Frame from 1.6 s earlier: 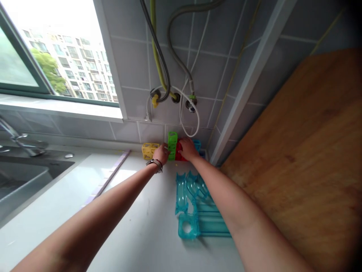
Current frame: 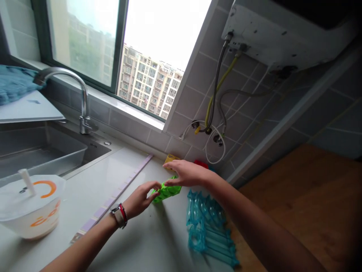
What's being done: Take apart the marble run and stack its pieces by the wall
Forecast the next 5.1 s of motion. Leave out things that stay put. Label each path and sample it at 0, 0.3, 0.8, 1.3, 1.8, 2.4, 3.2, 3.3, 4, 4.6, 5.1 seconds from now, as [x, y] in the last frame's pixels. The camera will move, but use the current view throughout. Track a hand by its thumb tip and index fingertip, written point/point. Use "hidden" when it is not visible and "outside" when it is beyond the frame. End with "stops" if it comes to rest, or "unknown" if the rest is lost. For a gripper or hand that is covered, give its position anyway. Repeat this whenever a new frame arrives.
green marble run cube: [176, 184] [171, 184] [170, 195] [187, 193] [178, 211] [169, 209] [165, 213] [164, 213] [163, 213] stops
green marble run cube: [169, 190] [163, 188] [157, 196] [155, 188] [153, 185] stops
green marble run cube: [162, 193] [156, 192] [149, 199] [150, 206] [151, 200] stops
green marble run cube: [156, 197] [151, 195] [148, 208] [144, 224] [149, 220] [147, 219] stops
left hand: [159, 192]/[162, 191] [157, 192]/[161, 190] [166, 207]/[165, 192] [157, 183]/[165, 195] [151, 182]/[160, 189] [149, 182]/[158, 188] [155, 183]/[157, 189] stops
right hand: [165, 185]/[163, 166] [169, 192]/[167, 179] [170, 201]/[162, 192] [195, 188]/[190, 183] [186, 205]/[180, 201] [174, 212]/[174, 202] [165, 220]/[170, 205] [164, 221]/[169, 206] [163, 225]/[169, 206] [161, 228]/[166, 208] [162, 226]/[168, 202]

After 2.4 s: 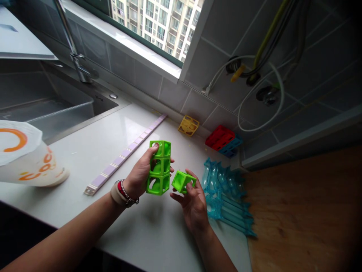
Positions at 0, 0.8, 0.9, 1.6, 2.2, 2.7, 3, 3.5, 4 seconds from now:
green marble run cube: [183, 182] [177, 187] [176, 187] [175, 187] [173, 186] [173, 186] [181, 181] [181, 187] [184, 179]
green marble run cube: [161, 150] [162, 152] [162, 152] [162, 153] [162, 153] [160, 152] [171, 148] [177, 151] [172, 146]
green marble run cube: [159, 166] [160, 169] [160, 169] [160, 169] [160, 169] [158, 169] [168, 163] [171, 165] [170, 162]
green marble run cube: [157, 184] [157, 185] [157, 186] [157, 186] [156, 185] [156, 186] [166, 181] [167, 182] [170, 178]
left hand: [158, 145]/[169, 154] [165, 148]/[168, 154] [166, 147]/[169, 154] [166, 147]/[168, 155] [166, 147]/[168, 154] [165, 147]/[167, 153] [178, 162]/[174, 151] [178, 164]/[175, 168] [177, 161]/[175, 155]
right hand: [189, 183]/[189, 171] [178, 190]/[184, 174] [177, 191]/[183, 174] [174, 195]/[182, 175] [173, 198]/[179, 178] [173, 196]/[182, 171] [179, 189]/[179, 174] [176, 194]/[182, 180] [175, 194]/[191, 167]

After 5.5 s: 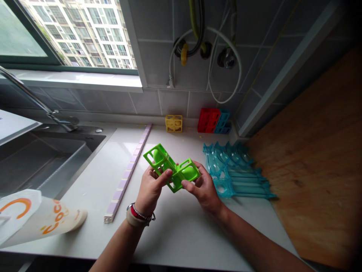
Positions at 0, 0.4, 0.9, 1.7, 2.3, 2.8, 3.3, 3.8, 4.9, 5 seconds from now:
green marble run cube: [189, 172] [202, 167] [195, 175] [188, 182] [186, 186] [185, 194] [182, 205] [184, 205] [189, 187] [189, 187]
green marble run cube: [156, 157] [148, 153] [162, 160] [163, 161] [162, 161] [171, 169] [174, 173] [152, 162] [162, 167] [163, 167]
green marble run cube: [166, 168] [159, 163] [168, 172] [168, 173] [167, 176] [170, 184] [171, 189] [173, 183] [185, 165] [185, 164]
green marble run cube: [175, 182] [186, 165] [183, 164] [182, 168] [181, 170] [186, 178] [187, 186] [188, 185] [196, 173] [196, 173]
left hand: [173, 169]/[171, 162] [164, 163]/[164, 159] [179, 173]/[173, 165] [178, 174]/[174, 168] [170, 166]/[172, 163] [175, 170]/[177, 166] [176, 170]/[177, 168] [146, 159]/[158, 157] [168, 169]/[158, 152] [168, 169]/[162, 154]
right hand: [183, 183]/[188, 163] [194, 172]/[203, 154] [188, 175]/[194, 163] [183, 179]/[186, 166] [181, 183]/[184, 168] [181, 186]/[185, 169] [177, 193]/[182, 172] [180, 186]/[182, 171] [195, 167]/[193, 162] [195, 167]/[193, 162]

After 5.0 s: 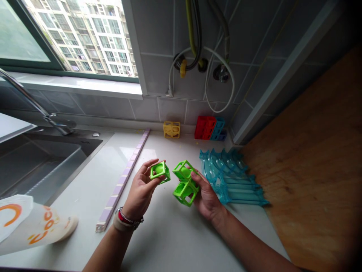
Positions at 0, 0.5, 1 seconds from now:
green marble run cube: [160, 173] [161, 179] [170, 184]
left hand: [165, 175]/[159, 160] [165, 176]/[162, 165] [171, 180]/[167, 166]

